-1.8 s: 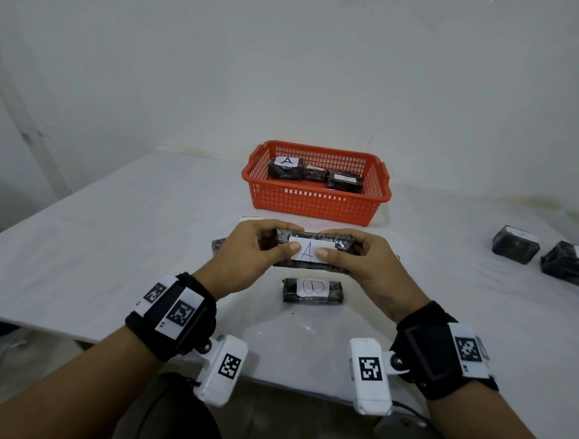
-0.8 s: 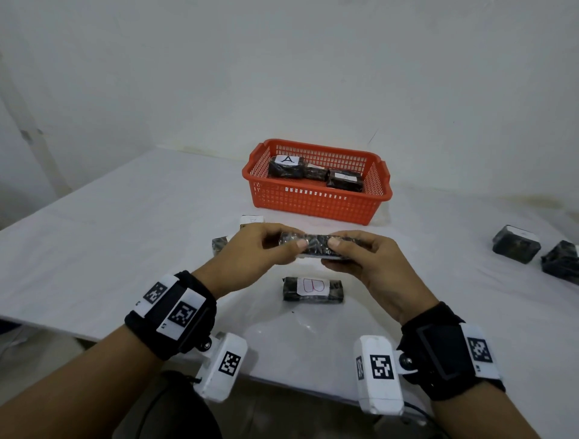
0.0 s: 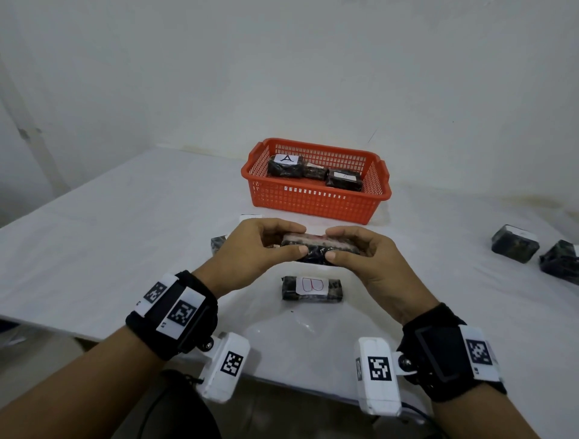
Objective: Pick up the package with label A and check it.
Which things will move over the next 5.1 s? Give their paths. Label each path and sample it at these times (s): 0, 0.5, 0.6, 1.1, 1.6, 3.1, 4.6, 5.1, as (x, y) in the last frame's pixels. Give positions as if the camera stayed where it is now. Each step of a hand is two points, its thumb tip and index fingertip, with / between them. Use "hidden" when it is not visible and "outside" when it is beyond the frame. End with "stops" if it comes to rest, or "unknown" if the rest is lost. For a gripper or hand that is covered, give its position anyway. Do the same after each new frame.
black wrapped package labeled A: (317, 249) (318, 251) (318, 250) (318, 251) (318, 251) (330, 231) (332, 247) (332, 255)
left hand: (302, 249)/(304, 230) (301, 267)/(304, 233) (302, 265)/(304, 231) (303, 240)/(306, 229) (301, 245)/(305, 230) (325, 239)/(318, 209) (324, 279)/(320, 209) (325, 246)/(327, 215)
right hand: (327, 255)/(328, 235) (335, 242)/(332, 235) (333, 246)/(328, 239) (330, 239)/(326, 239) (327, 252)/(326, 240) (339, 251)/(337, 213) (340, 237)/(341, 213) (349, 222)/(341, 220)

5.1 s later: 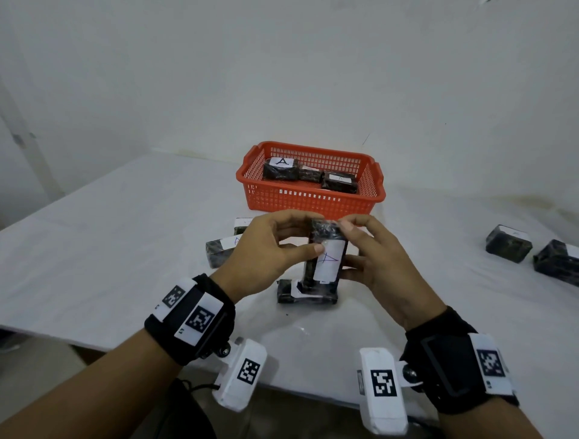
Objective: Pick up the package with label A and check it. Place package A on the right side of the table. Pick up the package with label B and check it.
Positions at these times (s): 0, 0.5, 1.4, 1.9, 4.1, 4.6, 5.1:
black wrapped package labeled A: (326, 258) (330, 244) (330, 240) (322, 221) (522, 276) stops
left hand: (318, 249)/(320, 218) (323, 235)/(328, 232) (328, 235)/(330, 228) (308, 201)/(328, 222) unknown
right hand: (341, 225)/(334, 223) (335, 242)/(326, 235) (341, 235)/(329, 226) (335, 237)/(337, 217) (531, 277)/(546, 287) (538, 249)/(543, 246) (357, 252)/(374, 209)

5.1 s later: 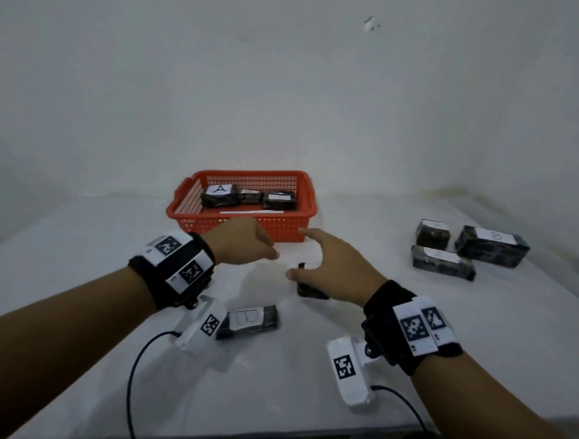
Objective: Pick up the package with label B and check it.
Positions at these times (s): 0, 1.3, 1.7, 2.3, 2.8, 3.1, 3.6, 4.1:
black wrapped package labeled B: (247, 321) (240, 259) (243, 251) (248, 256) stops
left hand: (279, 253)/(275, 247) (228, 274)/(235, 251) (231, 266)/(237, 245) (236, 272)/(240, 245) (234, 259)/(242, 244) (238, 257)/(243, 248) (236, 253)/(242, 246) (237, 264)/(241, 243)
right hand: (285, 272)/(299, 226) (248, 270)/(252, 255) (254, 259)/(257, 244) (250, 269)/(255, 245) (261, 252)/(262, 239) (264, 260)/(265, 241) (262, 253)/(263, 240) (265, 249)/(262, 251)

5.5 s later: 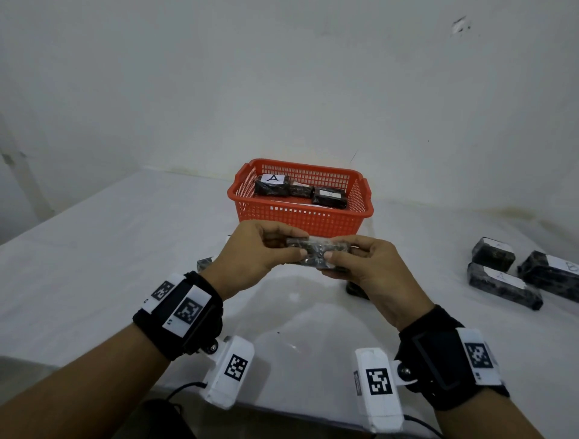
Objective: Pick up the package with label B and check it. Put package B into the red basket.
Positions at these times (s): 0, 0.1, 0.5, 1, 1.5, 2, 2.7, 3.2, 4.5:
black wrapped package labeled B: (317, 252) (316, 252) (316, 253) (314, 247) (326, 245) (325, 251) (325, 264) (329, 253) (317, 234)
left hand: (300, 252)/(302, 238) (300, 251)/(302, 237) (301, 246)/(302, 238) (299, 253)/(307, 240) (322, 251)/(326, 236) (327, 258)/(316, 227) (319, 243)/(319, 219) (328, 234)/(331, 228) (305, 208)/(322, 218)
right hand: (328, 254)/(326, 245) (329, 249)/(326, 243) (324, 260)/(324, 244) (337, 238)/(327, 236) (331, 246)/(323, 235) (330, 261)/(327, 233) (327, 250)/(333, 232) (336, 234)/(322, 239) (333, 245)/(334, 235)

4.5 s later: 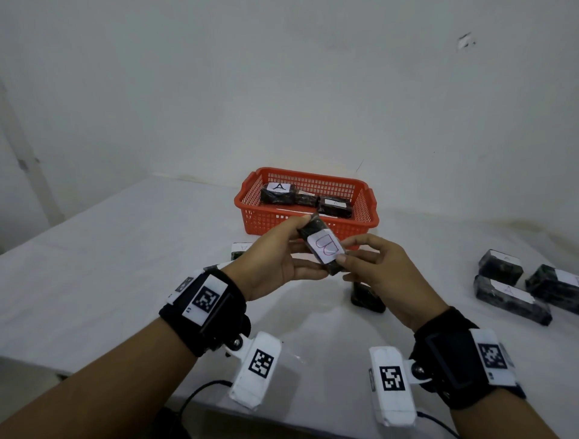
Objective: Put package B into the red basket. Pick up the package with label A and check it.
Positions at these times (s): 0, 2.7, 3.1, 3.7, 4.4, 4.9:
black wrapped package labeled B: (323, 244) hidden hidden hidden (265, 205) (265, 205)
left hand: (311, 218)/(328, 228) (263, 193)/(260, 189) (267, 197)/(264, 195) (272, 187)/(268, 183) (274, 180)/(269, 167) (242, 252)/(235, 225)
right hand: (338, 256)/(340, 245) (276, 208)/(273, 202) (279, 213)/(277, 211) (277, 195)/(283, 197) (296, 206)/(296, 181) (259, 276)/(261, 229)

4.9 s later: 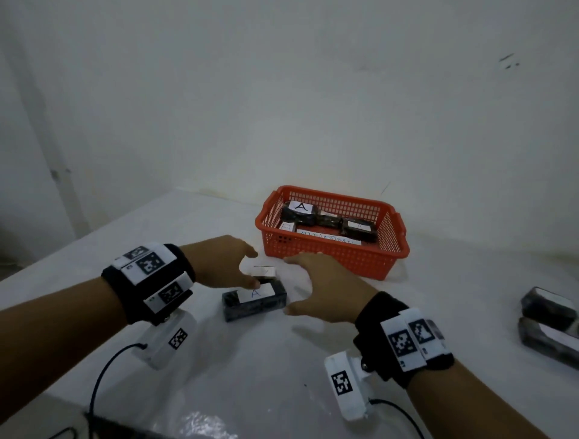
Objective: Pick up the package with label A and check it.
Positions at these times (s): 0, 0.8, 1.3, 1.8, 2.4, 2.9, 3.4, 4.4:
black wrapped package labeled A: (254, 300) (263, 290) (299, 270) (326, 276) (339, 283) (335, 287) (332, 291) (335, 293)
left hand: (264, 280)/(257, 249) (247, 307)/(250, 285) (283, 275)/(286, 262) (308, 281)/(313, 265) (316, 286)/(323, 267) (313, 277)/(319, 265) (309, 279)/(316, 269) (313, 284)/(322, 273)
right hand: (281, 309)/(284, 255) (279, 301)/(278, 278) (306, 285)/(308, 260) (340, 282)/(339, 263) (353, 292)/(353, 270) (357, 286)/(347, 271) (345, 299)/(345, 278) (355, 295)/(347, 278)

